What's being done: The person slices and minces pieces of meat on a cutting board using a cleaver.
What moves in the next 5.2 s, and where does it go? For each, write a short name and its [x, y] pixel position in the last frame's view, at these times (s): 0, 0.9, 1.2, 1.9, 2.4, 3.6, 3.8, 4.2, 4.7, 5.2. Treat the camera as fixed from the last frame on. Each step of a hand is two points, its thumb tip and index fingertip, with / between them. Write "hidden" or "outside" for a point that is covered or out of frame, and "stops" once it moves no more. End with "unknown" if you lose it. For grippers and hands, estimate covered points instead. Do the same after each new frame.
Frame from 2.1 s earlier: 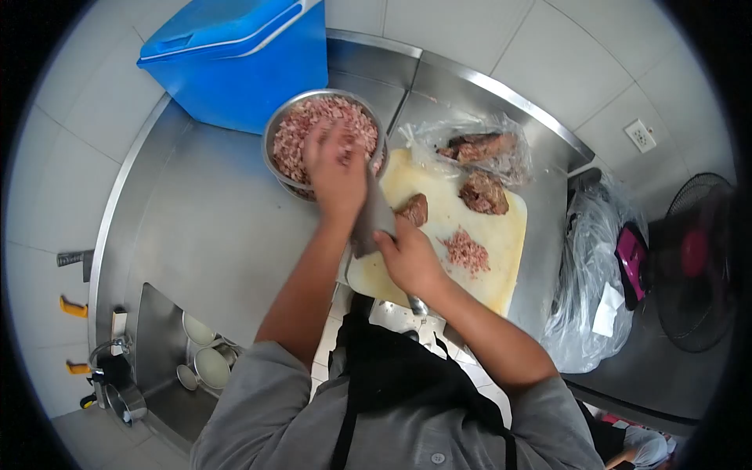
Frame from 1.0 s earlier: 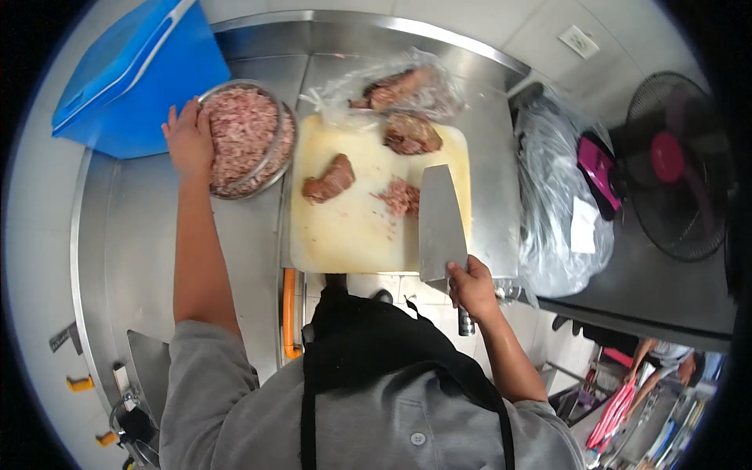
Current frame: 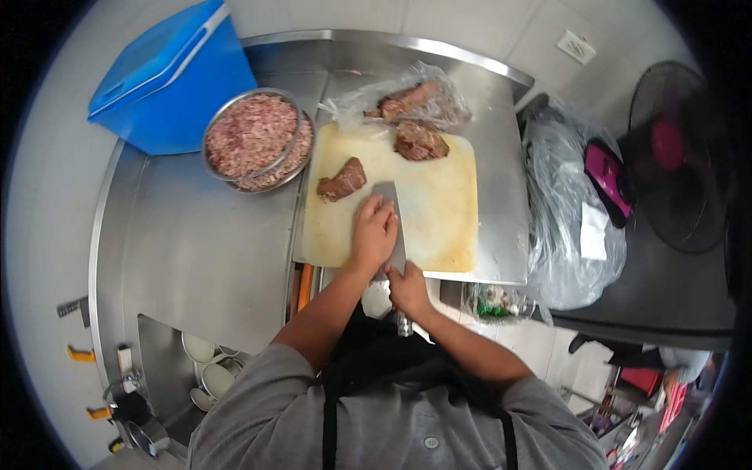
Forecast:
steel cleaver: [395, 241] [320, 136] [320, 134] [449, 207] [463, 222] [430, 212] [429, 219] [420, 219] [398, 196] [417, 221]
small chunk of smoked meat: [343, 181] [343, 181] [343, 181] [343, 181] [343, 181] [387, 227] [390, 229] [397, 226] [396, 236] [394, 230]
left hand: [393, 215]/[391, 202] [278, 111]/[262, 93] [281, 114]/[261, 94] [251, 113]/[241, 100] [337, 157]/[333, 135] [391, 218]/[386, 202] [393, 216]/[388, 204] [390, 217]/[390, 205] [394, 215]/[393, 204] [385, 217]/[387, 206]
right hand: [389, 264]/[399, 274] [329, 164]/[336, 169] [336, 164]/[342, 168] [465, 236]/[470, 240] [476, 253]/[478, 255] [461, 246]/[464, 246] [468, 256]/[470, 252] [460, 257]/[463, 251] [435, 224]/[438, 221] [461, 253]/[464, 250]

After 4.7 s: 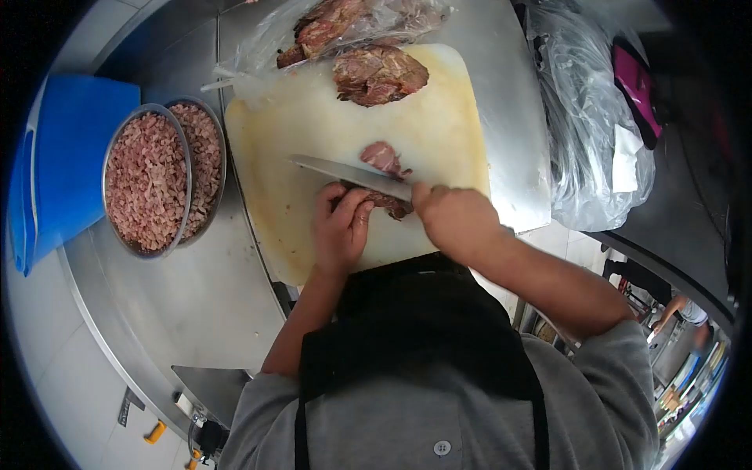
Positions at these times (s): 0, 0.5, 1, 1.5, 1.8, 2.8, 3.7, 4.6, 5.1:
steel cleaver: [367, 179] [405, 214] [372, 178] [407, 214] [397, 199] [410, 212] [417, 205] [410, 188] [414, 215]
left hand: [370, 205]/[363, 191] [358, 209]/[355, 195] [368, 205]/[364, 192] [360, 208]/[362, 193] [361, 202]/[363, 187] [365, 202]/[366, 192] [363, 203]/[368, 190] [378, 207]/[379, 199] [375, 205]/[376, 197]
right hand: [432, 210]/[434, 202] [476, 254]/[479, 249] [438, 213]/[435, 205] [480, 255]/[483, 252] [470, 235]/[468, 226] [485, 254]/[485, 247] [479, 241]/[475, 231] [477, 232]/[472, 222] [482, 258]/[480, 250]

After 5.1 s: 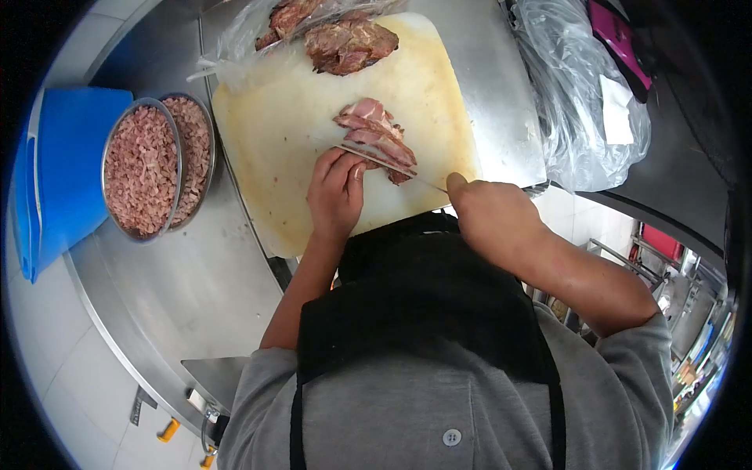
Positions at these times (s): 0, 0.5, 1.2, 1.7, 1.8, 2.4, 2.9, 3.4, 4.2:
steel cleaver: [394, 167] [382, 162] [405, 159] [419, 161] [425, 171] [428, 189] [391, 163] [409, 172] [417, 187]
small chunk of smoked meat: [378, 162] [377, 161] [377, 166] [381, 163] [383, 161] [380, 162] [372, 160] [381, 168] [356, 174]
left hand: [357, 165]/[357, 157] [359, 164]/[359, 154] [354, 164]/[359, 157] [389, 179]/[395, 172] [389, 176]/[393, 170] [390, 177]/[390, 172] [385, 175]/[386, 171] [386, 173]/[390, 167] [354, 193]/[348, 164]
right hand: [468, 204]/[466, 197] [452, 197]/[450, 190] [463, 196]/[464, 192] [474, 207]/[480, 202] [490, 220]/[487, 213] [495, 246]/[492, 237] [449, 214]/[447, 207] [466, 219]/[466, 212] [465, 228]/[474, 221]

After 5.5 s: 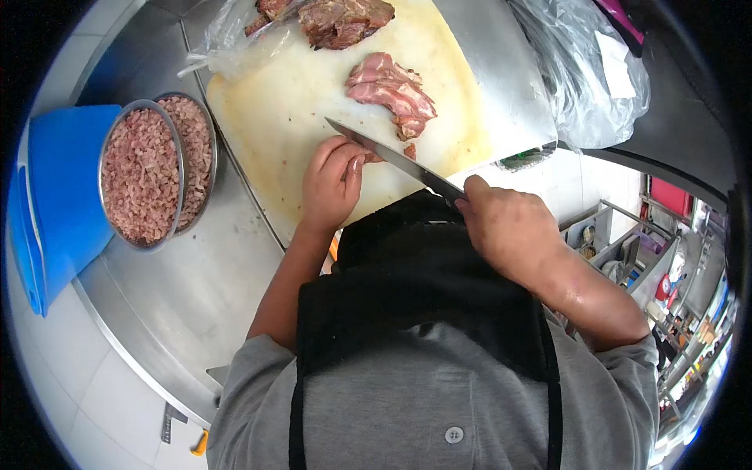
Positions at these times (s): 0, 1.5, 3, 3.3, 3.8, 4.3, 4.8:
steel cleaver: [399, 162] [367, 151] [363, 152] [426, 115] [444, 143] [417, 151] [404, 149]
left hand: [361, 157]/[360, 150] [353, 160]/[353, 154] [349, 159]/[351, 152] [353, 157]/[354, 126] [352, 151]/[348, 122] [364, 167]/[354, 147] [359, 174]/[351, 149]
right hand: [467, 202]/[481, 199] [441, 188]/[439, 181] [434, 186]/[432, 178] [490, 169]/[499, 166] [495, 188]/[501, 183] [483, 193]/[481, 185] [471, 188]/[475, 181]

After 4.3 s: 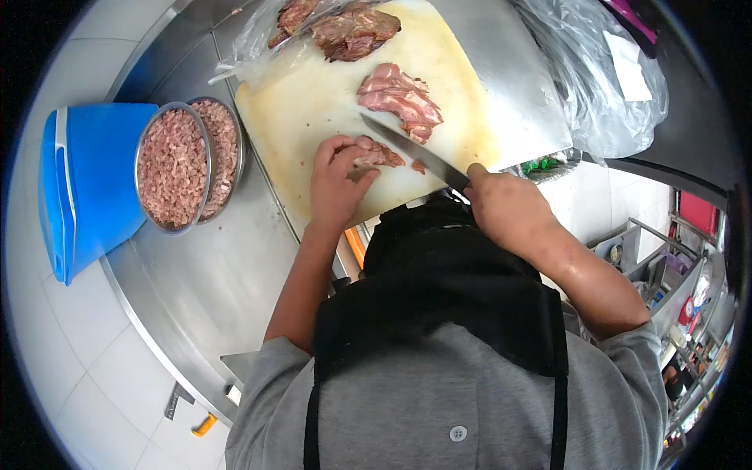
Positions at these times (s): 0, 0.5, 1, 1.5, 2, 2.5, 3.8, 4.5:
steel cleaver: [418, 154] [407, 152] [406, 157] [405, 164] [369, 151] [364, 150] [406, 128] [408, 148]
left hand: [372, 169]/[362, 151] [368, 176]/[360, 152] [367, 172]/[360, 151] [372, 170]/[374, 161] [369, 170]/[371, 161] [367, 171]/[368, 164] [382, 173]/[370, 149] [381, 169]/[357, 141]
right hand: [482, 194]/[482, 187] [470, 190]/[475, 183] [477, 194]/[474, 186] [483, 192]/[481, 183] [440, 175]/[438, 168] [437, 176]/[436, 167] [469, 170]/[477, 163] [475, 183]/[475, 178]

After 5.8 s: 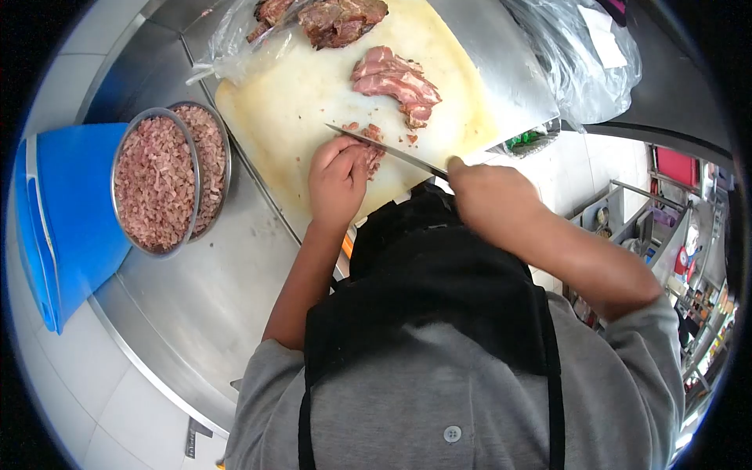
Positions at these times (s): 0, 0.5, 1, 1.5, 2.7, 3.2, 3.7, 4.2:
steel cleaver: [397, 153] [386, 150] [369, 148] [368, 151] [384, 164] [384, 169] [375, 173] [367, 174]
small chunk of smoked meat: [369, 156] [367, 161] [364, 165] [363, 169] [363, 166] [363, 169] [363, 179] [359, 180]
left hand: [360, 155]/[361, 148] [355, 155]/[356, 148] [354, 161]/[356, 153] [357, 169]/[357, 160] [357, 176]/[356, 168] [354, 177]/[356, 170] [356, 185]/[353, 178] [358, 193]/[357, 184]
right hand: [462, 188]/[466, 181] [458, 184]/[455, 175] [447, 184]/[446, 176] [443, 181]/[440, 174] [470, 192]/[463, 180] [459, 192]/[454, 185] [456, 196]/[452, 188] [445, 193]/[440, 184]

